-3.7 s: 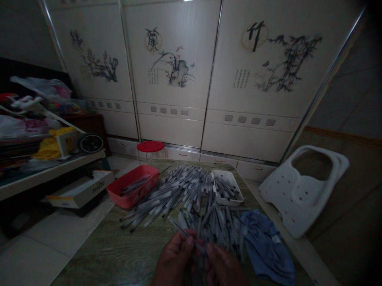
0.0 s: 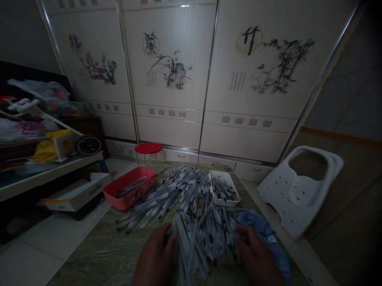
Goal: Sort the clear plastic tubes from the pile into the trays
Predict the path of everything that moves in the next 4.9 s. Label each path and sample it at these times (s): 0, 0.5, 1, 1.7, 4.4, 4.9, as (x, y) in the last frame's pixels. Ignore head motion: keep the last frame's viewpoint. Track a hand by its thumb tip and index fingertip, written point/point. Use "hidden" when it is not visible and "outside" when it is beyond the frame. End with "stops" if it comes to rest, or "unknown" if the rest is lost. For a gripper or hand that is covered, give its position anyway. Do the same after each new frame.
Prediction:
clear plastic pen tube: hidden hidden hidden hidden (171, 242) (162, 245)
left hand: (175, 234)/(173, 225) (175, 239)/(175, 229) (166, 239)/(169, 229) (159, 236)/(163, 226) (176, 233)/(177, 238) (159, 227)/(160, 232)
right hand: (240, 238)/(236, 235) (246, 234)/(244, 232) (227, 220)/(225, 223) (189, 202)/(194, 202) unknown

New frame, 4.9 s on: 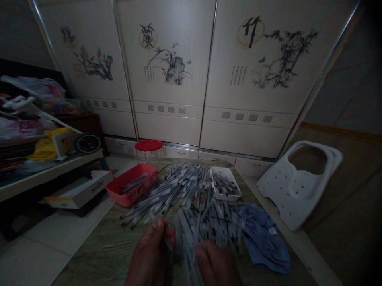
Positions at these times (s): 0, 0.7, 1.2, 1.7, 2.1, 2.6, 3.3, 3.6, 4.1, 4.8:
clear plastic pen tube: (167, 238) (190, 237) (192, 239) (190, 231) (178, 234) (177, 233) (176, 233) (172, 231) (154, 224) hidden
left hand: (164, 222)/(165, 226) (193, 241)/(196, 238) (192, 248)/(200, 245) (193, 234)/(193, 239) (182, 227)/(187, 236) (184, 228)/(189, 238) (185, 228)/(190, 237) (181, 225)/(183, 233) (163, 217)/(165, 224) (182, 235)/(183, 227)

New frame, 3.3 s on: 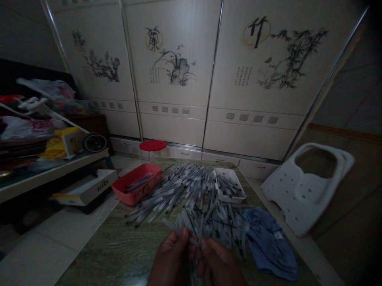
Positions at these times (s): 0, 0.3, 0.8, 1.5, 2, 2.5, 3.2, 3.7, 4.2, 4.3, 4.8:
clear plastic pen tube: (181, 233) (177, 231) (158, 223) hidden hidden hidden hidden hidden hidden hidden hidden
bunch of empty clear tubes: (195, 241) (195, 241) (195, 241) (195, 241) (185, 243) (182, 235) (189, 231) (193, 226) stops
left hand: (190, 228)/(195, 238) (186, 225)/(187, 233) (168, 217)/(169, 224) (186, 235)/(187, 228) (177, 237)/(181, 230) (177, 246)/(183, 234) (188, 249)/(193, 240) (199, 264)/(204, 235) (197, 262)/(203, 236) (196, 262)/(202, 237) (196, 259)/(202, 236)
right hand: (203, 237)/(196, 258) (203, 243)/(205, 247) (227, 231)/(229, 242) (244, 215)/(243, 201) (213, 251)/(220, 259) unknown

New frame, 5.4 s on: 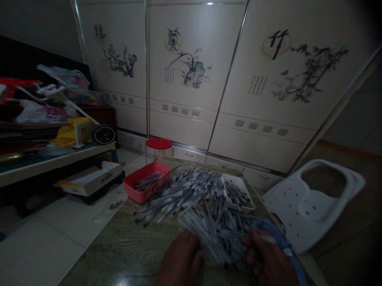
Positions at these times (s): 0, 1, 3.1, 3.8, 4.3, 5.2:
clear plastic pen tube: (254, 236) (235, 247) (214, 242) (201, 238) (202, 238) (205, 241)
left hand: (199, 258)/(208, 247) (216, 247)/(213, 246) (205, 244)/(202, 223) (208, 235)/(208, 240) stops
right hand: (253, 230)/(246, 236) (254, 241)/(241, 244) (229, 249)/(217, 272) (225, 250)/(213, 264) (223, 253)/(215, 264) (227, 247)/(213, 262)

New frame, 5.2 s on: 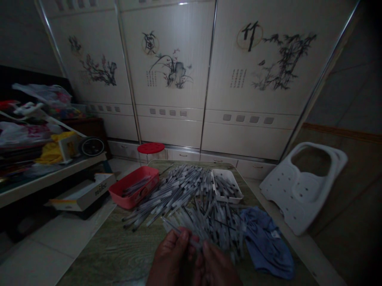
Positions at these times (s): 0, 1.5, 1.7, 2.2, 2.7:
right hand: (204, 239)/(195, 256) (242, 217)/(240, 209) (244, 213)/(242, 201) (229, 223)/(226, 223) (187, 202)/(186, 200)

